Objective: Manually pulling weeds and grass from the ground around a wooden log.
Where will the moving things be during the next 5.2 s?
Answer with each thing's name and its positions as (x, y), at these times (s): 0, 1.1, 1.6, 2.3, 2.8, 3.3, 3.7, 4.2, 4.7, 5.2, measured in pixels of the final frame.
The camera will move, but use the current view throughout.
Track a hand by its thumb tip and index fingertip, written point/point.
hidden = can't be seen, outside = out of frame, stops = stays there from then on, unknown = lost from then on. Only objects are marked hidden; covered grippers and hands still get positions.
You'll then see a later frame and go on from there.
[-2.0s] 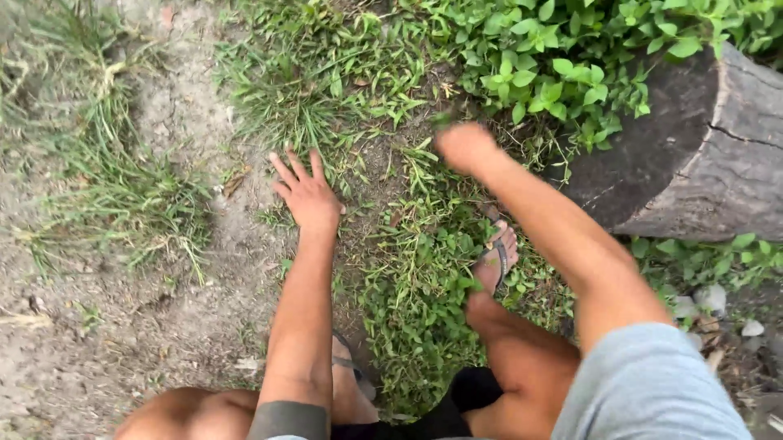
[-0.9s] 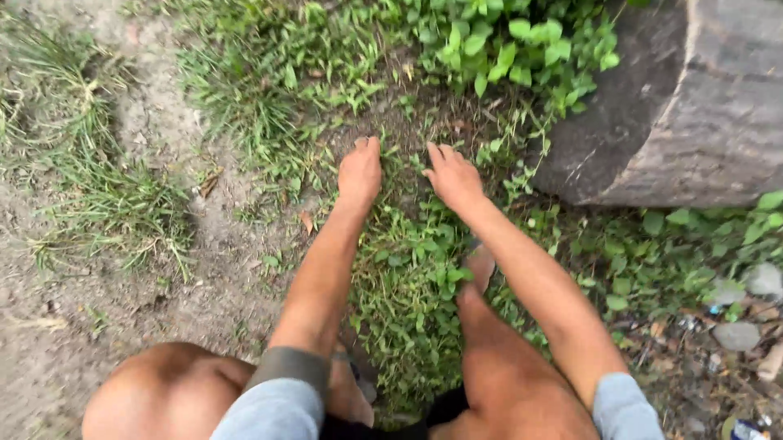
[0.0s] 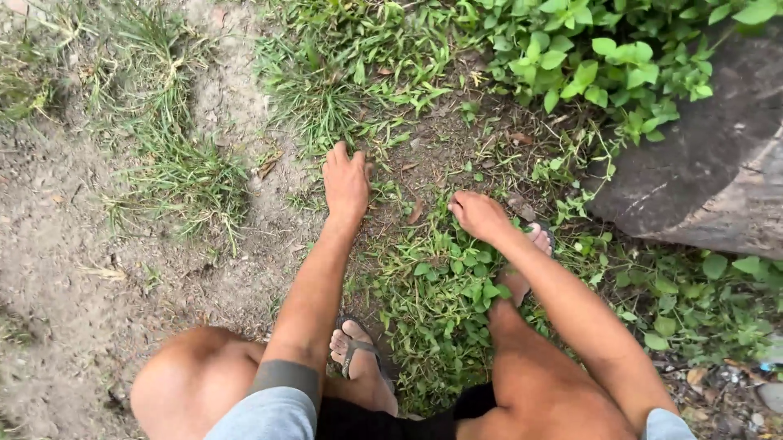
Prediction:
left hand: (370, 167)/(360, 159) (391, 250)/(379, 256) (347, 150)/(343, 153) (348, 154)/(341, 163) (317, 170)/(313, 179) (320, 169)/(315, 178) (335, 215)/(312, 204) (334, 239)/(330, 235) (316, 211)/(316, 213) (332, 212)/(321, 208)

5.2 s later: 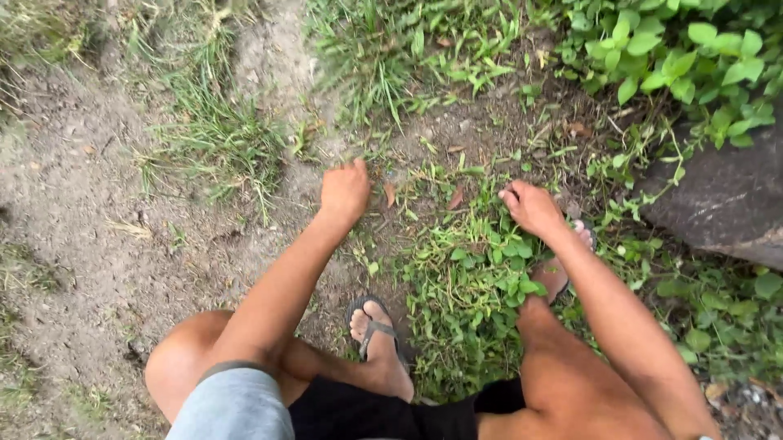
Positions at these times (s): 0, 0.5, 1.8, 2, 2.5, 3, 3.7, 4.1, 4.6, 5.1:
long-bladed grass tuft: (372, 64) (372, 64) (372, 64) (372, 64) (372, 64) (357, 44) (351, 62) (348, 67) (349, 62) (381, 158)
left hand: (367, 186)/(356, 180) (386, 175)/(386, 163) (389, 141)/(411, 118) (392, 105)/(386, 104) (408, 139)/(421, 134) (379, 50)/(354, 35) (377, 57)/(371, 69) (373, 56)/(379, 74) (375, 55)/(375, 74) (391, 166)/(397, 181)
right hand: (507, 195)/(508, 203) (504, 198)/(504, 200) (505, 199)/(506, 201) (510, 193)/(514, 204) (522, 193)/(516, 199) (527, 206)/(522, 212) (580, 148)/(576, 147) (444, 214)/(443, 213) (483, 181)/(490, 183) (441, 172)/(453, 172)

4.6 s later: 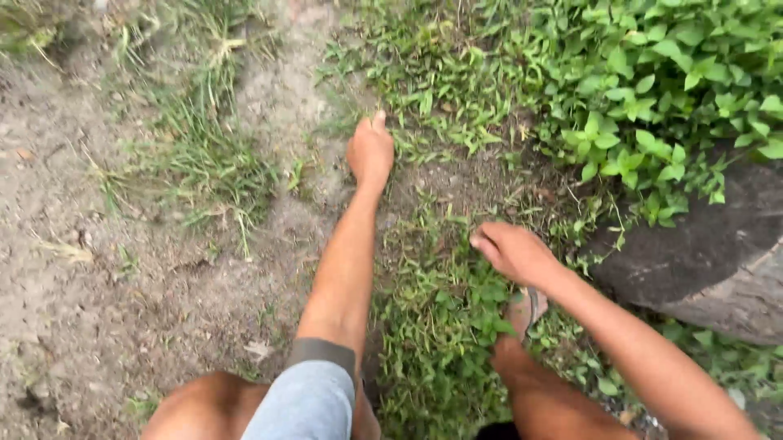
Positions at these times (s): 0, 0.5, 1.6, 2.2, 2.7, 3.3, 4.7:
long-bladed grass tuft: (357, 117) (375, 208) (411, 266) stops
clump of thin grass: hidden hidden (370, 136) (370, 136) (368, 138) (371, 171) (351, 120)
left hand: (385, 116)/(377, 130) (386, 218)/(388, 232) (364, 160)/(319, 92) (355, 157)/(319, 92) (352, 154)/(317, 91) (330, 149)/(318, 89) (341, 156)/(316, 91)
right hand: (476, 244)/(480, 245) (439, 232)/(448, 232) (415, 136)/(419, 155) (374, 143)/(387, 151) (376, 136)/(405, 158) (367, 182)/(371, 199) (349, 122)/(355, 125)

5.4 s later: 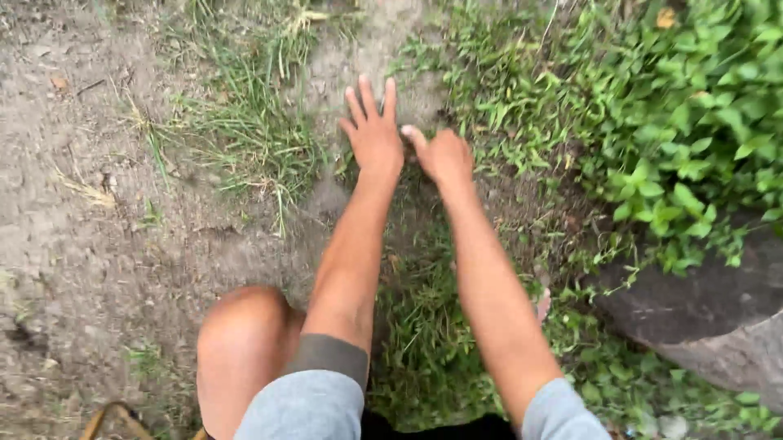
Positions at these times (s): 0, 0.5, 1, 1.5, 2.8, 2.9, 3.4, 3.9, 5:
clump of thin grass: (416, 137) (424, 146) (437, 164) (452, 164) (460, 237) (457, 246) hidden hidden hidden
left hand: (388, 132)/(389, 79) (378, 152)/(391, 85) (367, 146)/(393, 85) (362, 152)/(392, 85) (446, 179)/(423, 108) (446, 176)/(422, 105) stops
right hand: (403, 127)/(437, 142) (403, 145)/(431, 165) (432, 158)/(434, 194) (436, 172)/(446, 177) (483, 249)/(484, 246) (483, 250)/(487, 255) (525, 165)/(539, 152) (531, 153)/(530, 168) (479, 160)/(478, 156)

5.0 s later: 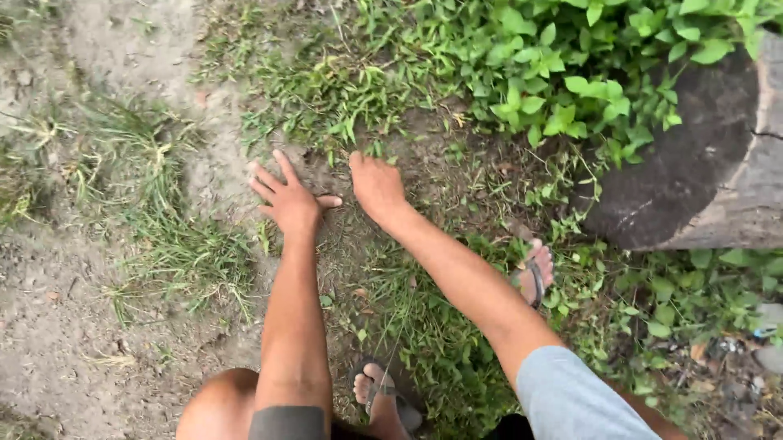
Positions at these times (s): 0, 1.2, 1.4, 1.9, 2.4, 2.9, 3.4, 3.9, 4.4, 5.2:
small weed clump with roots: hidden (396, 89) (396, 89) (384, 109) hidden hidden hidden hidden hidden hidden
right hand: (356, 174)/(357, 170) (378, 121)/(395, 74) (375, 114)/(372, 93) (381, 122)/(374, 124) (383, 123)/(385, 97) (437, 95)/(445, 91) (405, 120)/(400, 110) (433, 136)/(427, 105) (368, 144)/(390, 155) (389, 102)/(399, 97)

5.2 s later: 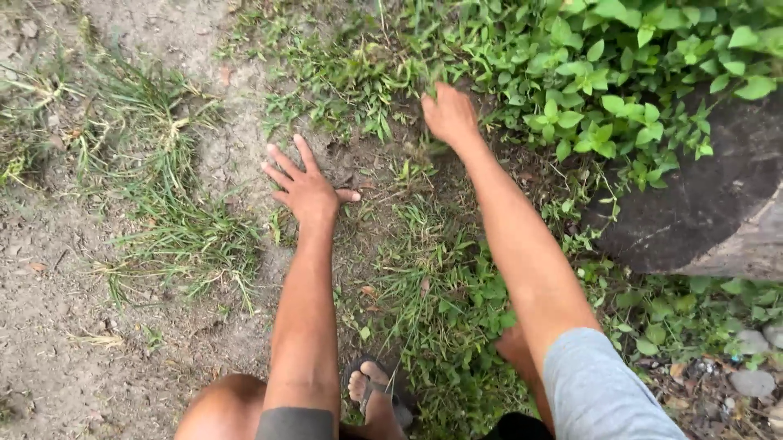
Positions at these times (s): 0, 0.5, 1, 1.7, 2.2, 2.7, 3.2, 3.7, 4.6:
pile of pulled weeds: (453, 318) (453, 318) (453, 318) (453, 318) (458, 342) (462, 405) (456, 371) stops
green weed sprig: hidden (382, 103) (406, 86) (396, 143) hidden hidden hidden hidden hidden
left hand: (359, 197)/(295, 136) (358, 199)/(297, 135) (359, 196)/(292, 136) (365, 194)/(297, 133) (363, 202)/(298, 140) (365, 200)/(304, 144) (418, 247)/(412, 204) outside (769, 296)/outside
right hand: (425, 97)/(433, 92) (366, 103)/(383, 107) (397, 91)/(421, 61) (408, 135)/(417, 158) (427, 279)/(429, 265) (458, 370)/(456, 375) (567, 362)/(585, 355) (668, 302)/(667, 281) (661, 291)/(654, 292)

